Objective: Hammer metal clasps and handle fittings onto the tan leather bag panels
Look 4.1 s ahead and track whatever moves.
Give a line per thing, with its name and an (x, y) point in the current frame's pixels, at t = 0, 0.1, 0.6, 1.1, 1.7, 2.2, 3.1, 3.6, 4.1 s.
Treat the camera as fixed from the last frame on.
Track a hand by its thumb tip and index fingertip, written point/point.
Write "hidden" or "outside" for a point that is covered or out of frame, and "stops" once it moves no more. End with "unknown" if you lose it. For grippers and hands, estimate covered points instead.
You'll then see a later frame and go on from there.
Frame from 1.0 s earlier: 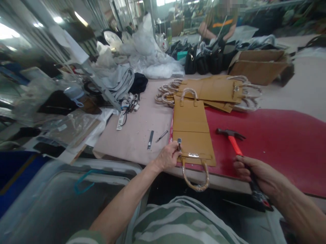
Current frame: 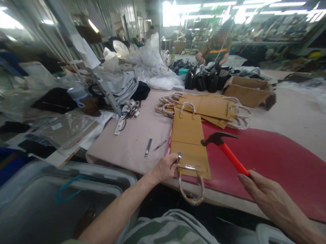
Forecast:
two-pronged steel punch: (179, 158) (179, 158) (177, 165) (142, 140) (142, 137) (180, 145) (196, 158) (197, 160) (199, 162)
left hand: (177, 164)/(180, 163) (177, 164)/(180, 163) (178, 167)/(182, 165) (146, 144)/(143, 149) (143, 143)/(143, 146) (188, 150)/(184, 150) (202, 164)/(202, 162) (201, 165)/(203, 164) (203, 167)/(206, 166)

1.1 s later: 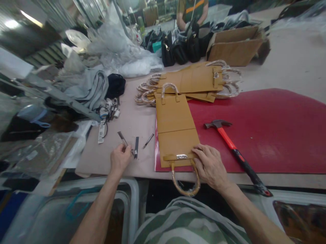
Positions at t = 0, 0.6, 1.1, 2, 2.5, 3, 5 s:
red and black claw hammer: (234, 150) (234, 150) (234, 150) (234, 150) (234, 150) (234, 150) (291, 153)
two-pronged steel punch: (125, 142) (125, 138) (164, 137) (188, 143) (190, 145) (193, 147) (199, 152)
left hand: (131, 145)/(130, 151) (128, 145)/(129, 147) (171, 141)/(169, 141) (192, 150)/(192, 148) (192, 152)/(193, 150) (193, 153)/(196, 152) (196, 157)/(199, 158)
right hand: (195, 157)/(192, 151) (196, 157)/(193, 150) (200, 162)/(200, 155) (200, 162)/(199, 155) (201, 162)/(200, 156) (200, 162)/(200, 156) (288, 175)/(294, 182)

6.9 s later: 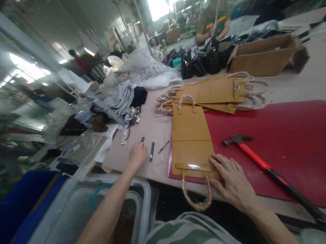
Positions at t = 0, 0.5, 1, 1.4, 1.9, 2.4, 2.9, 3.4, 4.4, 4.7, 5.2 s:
flat dark steel chisel: (152, 152) (152, 152) (152, 152) (152, 152) (152, 152) (152, 152) (152, 152) (153, 150) (182, 159) (182, 160) (186, 160)
left hand: (144, 146)/(145, 148) (162, 147)/(163, 148) (170, 153)/(168, 150) (160, 154)/(162, 150) (182, 170)/(185, 171) (177, 173)/(181, 178) (166, 165)/(172, 163) (153, 155)/(151, 154) (185, 162)/(185, 159) (184, 163)/(185, 161) (188, 165)/(190, 163)
right hand: (210, 176)/(210, 160) (210, 177)/(209, 161) (210, 178)/(208, 163) (212, 174)/(208, 166) (210, 173)/(204, 170) (208, 177)/(210, 180) (207, 172)/(203, 168) (204, 173)/(202, 167) stops

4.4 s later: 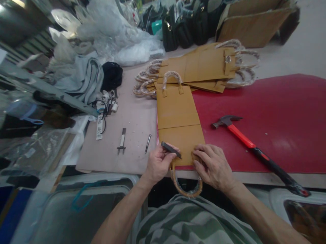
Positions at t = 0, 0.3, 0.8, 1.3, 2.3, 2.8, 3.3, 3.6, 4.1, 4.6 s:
red and black claw hammer: (252, 146) (252, 146) (252, 146) (256, 150) outside (234, 160) (213, 151) stops
flat dark steel chisel: (171, 150) (171, 150) (176, 151) (175, 150) (180, 151) (178, 153) (175, 154) (177, 159) (172, 151) (179, 153)
left hand: (175, 153)/(175, 149) (174, 154)/(175, 151) (178, 155)/(181, 152) (177, 154)/(179, 151) (180, 157)/(183, 154) (180, 157)/(183, 155) (179, 157)/(181, 156) (180, 159)/(183, 157) (177, 155)/(179, 153) (182, 155)/(185, 153)
right hand: (196, 160)/(193, 155) (196, 160)/(193, 155) (196, 162)/(194, 155) (247, 151)/(248, 146) (268, 179)/(274, 185) (221, 151)/(228, 161) (198, 146)/(205, 148) stops

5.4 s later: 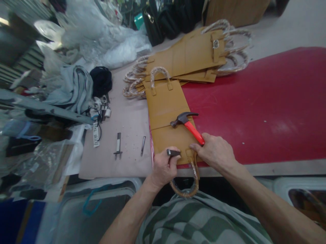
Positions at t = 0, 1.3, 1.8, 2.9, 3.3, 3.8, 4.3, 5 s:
red and black claw hammer: (206, 146) (219, 150) (254, 189) (242, 156) (205, 143) stops
flat dark steel chisel: (173, 153) (176, 152) (177, 151) (177, 151) (172, 151) (133, 138) stops
left hand: (177, 155)/(180, 153) (178, 155)/(180, 154) (179, 156)/(181, 155) (178, 155)/(180, 154) (178, 153)/(178, 154) (135, 142)/(135, 140) (145, 144)/(144, 143) (146, 145)/(147, 145)
right hand: (193, 143)/(201, 143) (205, 146)/(209, 151) (230, 182)/(246, 196) (223, 151)/(237, 163) (192, 144)/(198, 142) stops

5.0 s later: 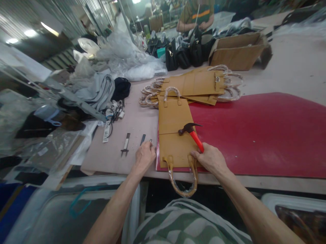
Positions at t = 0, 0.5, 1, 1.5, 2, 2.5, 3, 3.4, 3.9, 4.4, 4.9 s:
flat dark steel chisel: (142, 140) (142, 140) (142, 140) (141, 142) (157, 142) (168, 144) (169, 153) (173, 152) (174, 152) (176, 153) (178, 152)
left hand: (153, 147)/(153, 147) (156, 150)/(157, 154) (149, 145)/(149, 145) (142, 148)/(141, 148) (159, 145)/(156, 139) (177, 147)/(169, 143) (174, 157)/(172, 150) (178, 156)/(178, 155) (180, 155)/(181, 154) stops

